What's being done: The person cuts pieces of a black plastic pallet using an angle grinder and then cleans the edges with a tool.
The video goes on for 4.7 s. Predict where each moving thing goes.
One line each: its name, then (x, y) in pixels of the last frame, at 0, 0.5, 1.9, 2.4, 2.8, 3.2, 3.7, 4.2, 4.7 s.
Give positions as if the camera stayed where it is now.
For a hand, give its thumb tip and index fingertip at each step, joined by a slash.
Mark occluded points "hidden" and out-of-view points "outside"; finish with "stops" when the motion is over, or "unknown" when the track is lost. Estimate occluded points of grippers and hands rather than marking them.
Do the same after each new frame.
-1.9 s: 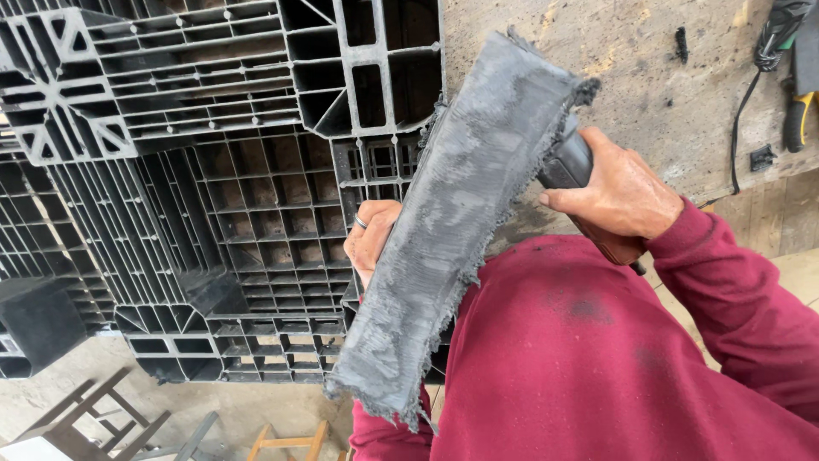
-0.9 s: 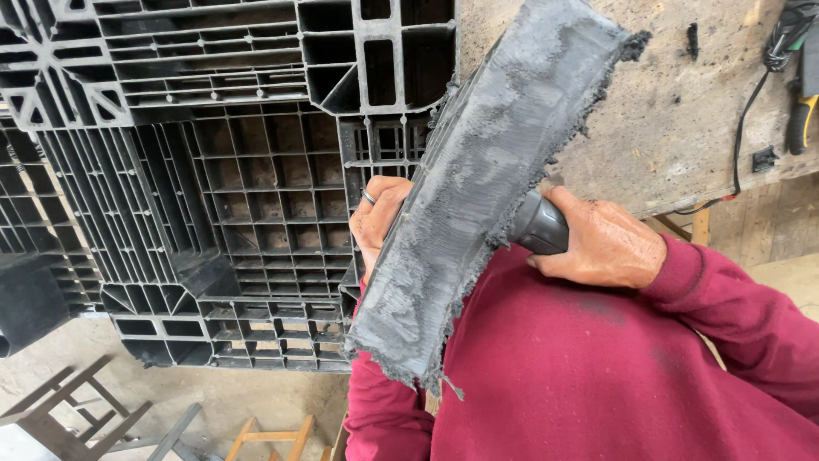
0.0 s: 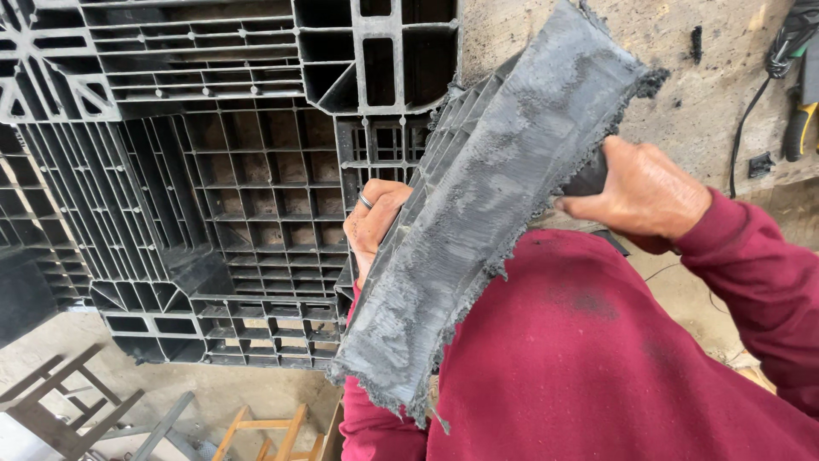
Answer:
cut black plastic pallet piece: (467, 211) (450, 218) (427, 217) (458, 235) (447, 213) (481, 213) (415, 108) (465, 94) (447, 116)
angle grinder with green disc: (586, 173) (574, 207) (598, 167) (556, 228) (612, 154) (586, 209) (559, 199) (553, 192) (542, 189)
left hand: (438, 220)/(427, 205) (428, 214)/(414, 201) (410, 220)/(399, 214) (436, 232)/(423, 220) (415, 218)/(403, 203) (415, 227)/(399, 192) (420, 185)/(390, 143) (449, 173)/(429, 125) (430, 166)/(420, 128)
right hand: (566, 205)/(595, 166) (566, 249)/(593, 193) (587, 216)/(617, 155) (547, 266)/(561, 197) (596, 208)/(635, 142) (570, 246)/(590, 180) (560, 249)/(586, 191) (549, 242)/(578, 181) (542, 235)/(555, 167)

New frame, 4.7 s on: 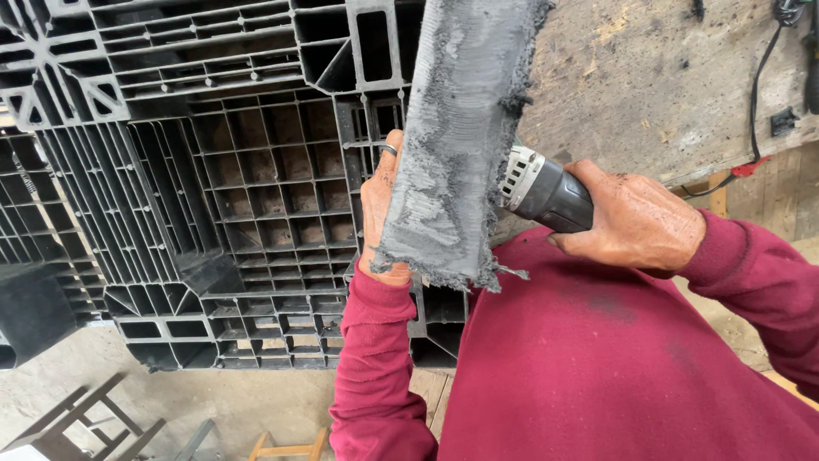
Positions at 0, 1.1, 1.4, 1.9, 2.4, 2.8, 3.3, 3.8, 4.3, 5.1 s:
cut black plastic pallet piece: (461, 122) (447, 142) (473, 146) (438, 145) (426, 134) (442, 118) (424, 114) (433, 120) (421, 113) (445, 146)
angle grinder with green disc: (553, 195) (547, 154) (572, 129) (571, 117) (546, 172) (541, 183) (530, 198) (539, 151) (570, 141) (545, 139)
left hand: (443, 170)/(434, 133) (443, 183)/(430, 156) (445, 181)/(430, 155) (440, 173)/(422, 145) (426, 162)/(410, 125) (417, 151)/(411, 121) (420, 152)/(412, 115) (426, 156)/(416, 120) (421, 166)/(412, 133) (441, 174)/(429, 144)
right hand: (552, 240)/(565, 173) (555, 202)/(572, 143) (567, 175)/(590, 115) (572, 176)/(605, 102) (550, 218)/(561, 152) (550, 222)/(556, 154) (550, 232)/(549, 163) (553, 192)/(555, 125) (570, 193)/(594, 130) (557, 184)/(569, 125)

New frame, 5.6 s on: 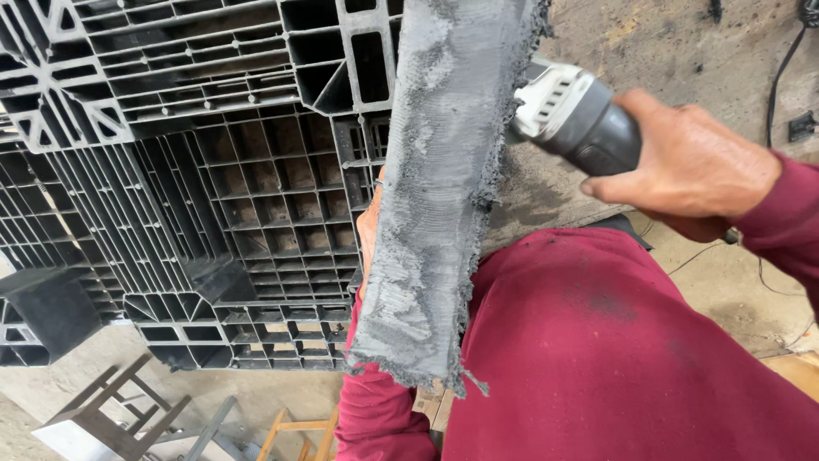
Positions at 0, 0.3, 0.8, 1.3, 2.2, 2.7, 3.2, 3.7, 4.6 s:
cut black plastic pallet piece: (442, 179) (472, 173) (462, 137) (446, 112) (371, 96) (379, 50) (370, 65) (341, 64) (337, 24)
angle grinder with green disc: (591, 125) (570, 158) (556, 216) (542, 157) (617, 198) (572, 185) (569, 196) (563, 194) (552, 213)
left hand: (454, 194)/(444, 166) (453, 192)/(446, 160) (426, 154)/(421, 125) (433, 153)/(423, 119) (473, 152)/(442, 120) (440, 192)/(480, 179) (419, 199)/(391, 127) (474, 209)/(462, 168) (479, 154)/(443, 91)
right hand: (591, 188)/(622, 112) (575, 212)/(596, 148) (565, 260)/(574, 192) (554, 215)/(571, 147) (606, 250)/(627, 190) (564, 240)/(587, 174) (563, 242)/(588, 178) (555, 244)/(579, 178) (531, 250)/(563, 215)

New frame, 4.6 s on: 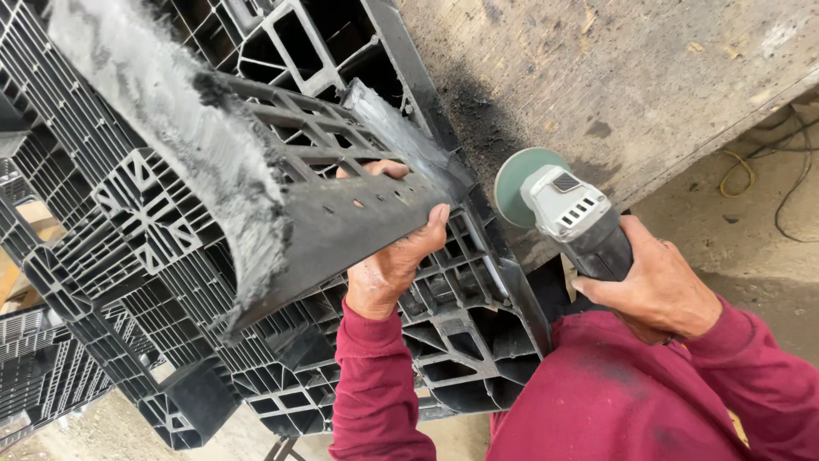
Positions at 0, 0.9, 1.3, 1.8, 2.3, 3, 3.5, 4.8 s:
cut black plastic pallet piece: (288, 160) (288, 200) (295, 195) (288, 195) (261, 183) (281, 220) (283, 217) (277, 213)
angle grinder with green disc: (589, 234) (555, 217) (545, 213) (527, 190) (567, 226) (543, 242) (541, 250) (541, 251)
left hand: (449, 209)/(392, 171) (458, 216)/(411, 185) (462, 213)/(418, 180) (459, 216)/(424, 186) (437, 210)/(394, 181) (446, 216)/(407, 194) stops
right hand: (578, 280)/(605, 232) (543, 262)/(567, 204) (537, 254)/(567, 189) (528, 237)/(553, 168) (554, 274)/(574, 224) (537, 286)/(535, 240) (535, 293)/(535, 237) (540, 299)/(532, 241)

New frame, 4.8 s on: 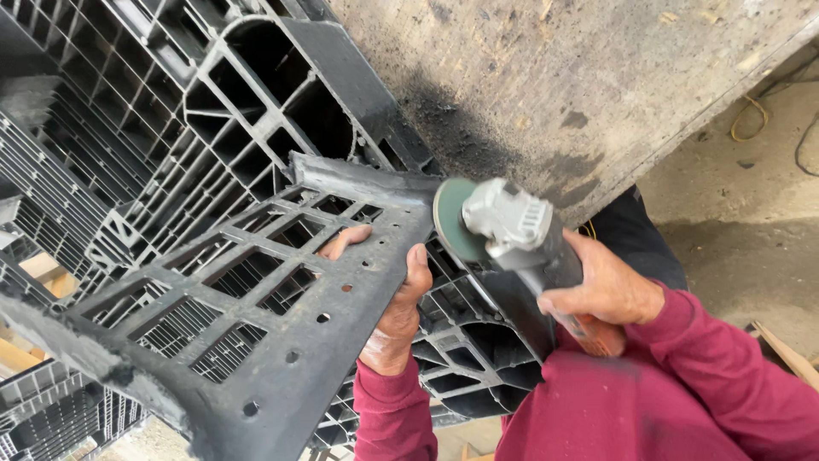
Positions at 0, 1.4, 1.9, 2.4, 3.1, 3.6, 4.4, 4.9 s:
cut black plastic pallet piece: (250, 284) (272, 261) (274, 268) (273, 273) (268, 276) (363, 299) (397, 281) (395, 289)
angle grinder with green disc: (537, 252) (554, 216) (549, 232) (520, 221) (520, 180) (583, 230) (579, 228) (541, 241)
left hand: (422, 249)/(370, 236) (441, 252)/(415, 244) (441, 253)/(405, 243) (440, 252)/(401, 242) (433, 256)/(388, 245) (431, 302)/(429, 276) (455, 265)/(374, 243) (433, 260)/(362, 249)
right hand: (547, 303)/(527, 244) (556, 260)/(569, 194) (556, 268)/(566, 198) (538, 260)/(540, 190) (547, 239)/(542, 165) (583, 278)/(572, 231) (577, 269)/(566, 233) (546, 288)/(526, 241)

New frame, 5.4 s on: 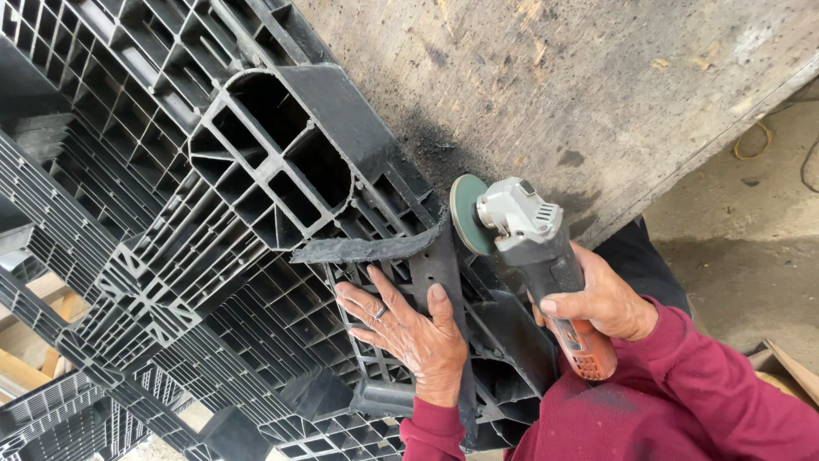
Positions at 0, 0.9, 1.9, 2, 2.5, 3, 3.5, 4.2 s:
cut black plastic pallet piece: (399, 314) (398, 309) (391, 311) (390, 312) (389, 317) (390, 322) (366, 353) (366, 353)
angle grinder with green disc: (537, 260) (539, 257) (554, 256) (550, 256) (552, 263) (581, 259) (584, 177) (580, 141)
left hand: (437, 286)/(366, 271) (438, 285)/(369, 269) (430, 282)/(367, 266) (429, 281)/(367, 266) (430, 281)/(371, 266) (425, 284)/(368, 274) (637, 343)/(565, 284) (651, 331)/(563, 283)
right hand: (547, 305)/(524, 264) (547, 303)/(524, 264) (557, 309)/(542, 262) (553, 312)/(540, 261) (558, 315)/(548, 255) (591, 312)/(577, 252) (600, 224)/(572, 199) (591, 176)/(545, 161)

